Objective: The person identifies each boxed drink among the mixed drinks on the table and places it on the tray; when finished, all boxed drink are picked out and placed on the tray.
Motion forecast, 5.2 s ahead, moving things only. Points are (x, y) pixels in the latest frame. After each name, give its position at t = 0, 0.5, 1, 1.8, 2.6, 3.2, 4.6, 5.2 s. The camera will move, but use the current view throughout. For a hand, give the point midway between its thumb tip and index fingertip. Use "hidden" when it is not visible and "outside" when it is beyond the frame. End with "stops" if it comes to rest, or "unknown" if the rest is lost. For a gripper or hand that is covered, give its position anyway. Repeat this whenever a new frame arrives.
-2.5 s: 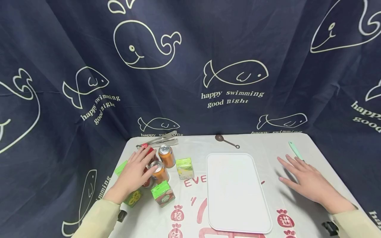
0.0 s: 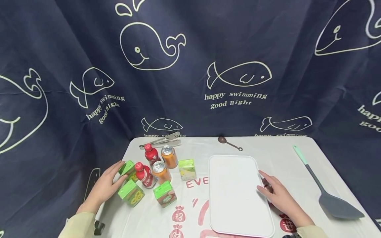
green drink carton with yellow flowers: (129, 171) (129, 171) (129, 171) (129, 171) (129, 171) (129, 171) (124, 166) (125, 159)
left hand: (128, 170) (129, 171) (130, 170) (130, 169) (128, 172) (127, 173) (121, 164) (121, 156)
right hand: (262, 180) (266, 182) (267, 186) stops

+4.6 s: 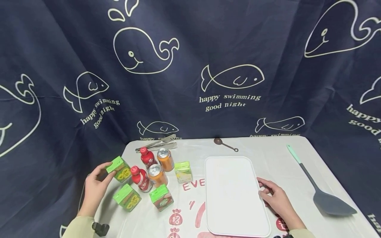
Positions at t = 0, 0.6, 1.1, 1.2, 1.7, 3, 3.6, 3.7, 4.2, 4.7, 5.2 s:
green drink carton with yellow flowers: (120, 170) (121, 162) (123, 157) (124, 156) (131, 152) (153, 147) (167, 147) (169, 147) (181, 147) (192, 149) (201, 151)
left hand: (116, 168) (116, 160) (118, 154) (120, 153) (127, 149) (150, 143) (164, 143) (167, 143) (179, 143) (191, 146) (201, 147)

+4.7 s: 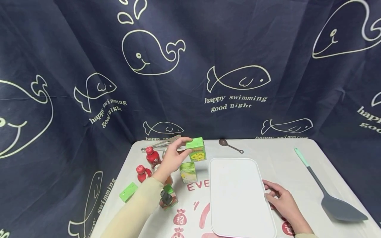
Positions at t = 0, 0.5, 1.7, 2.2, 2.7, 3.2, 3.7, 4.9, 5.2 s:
green drink carton with yellow flowers: (196, 149) (206, 151) (229, 157) (236, 162) (242, 165) (244, 168) stops
left hand: (196, 146) (206, 148) (230, 153) (238, 158) (243, 161) (246, 163) (247, 164) (243, 164) (239, 164)

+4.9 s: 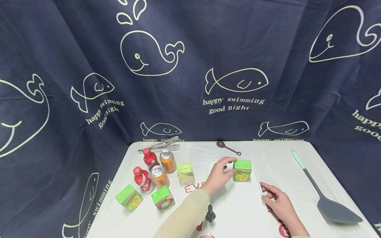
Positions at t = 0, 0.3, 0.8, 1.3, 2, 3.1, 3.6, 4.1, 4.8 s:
left hand: (241, 165) (237, 166) (232, 169) (220, 175) (202, 176) (166, 181) (153, 184) (140, 188) (128, 192)

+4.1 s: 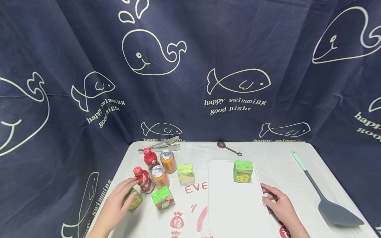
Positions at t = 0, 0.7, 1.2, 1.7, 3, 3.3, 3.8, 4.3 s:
left hand: (140, 188) (128, 192) (129, 196) (128, 195) (127, 197) (127, 196) (125, 196) (126, 193)

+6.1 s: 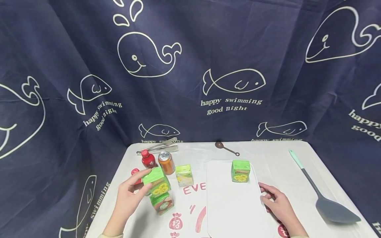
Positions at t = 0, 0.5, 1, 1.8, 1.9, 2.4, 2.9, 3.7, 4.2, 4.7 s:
green drink carton with yellow flowers: (157, 182) (168, 180) (181, 179) (194, 183) (197, 184) (208, 185) (216, 188) (234, 194) (242, 197) (246, 197)
left hand: (154, 178) (166, 176) (179, 176) (195, 180) (198, 180) (209, 181) (219, 183) (237, 190) (245, 192) (250, 193)

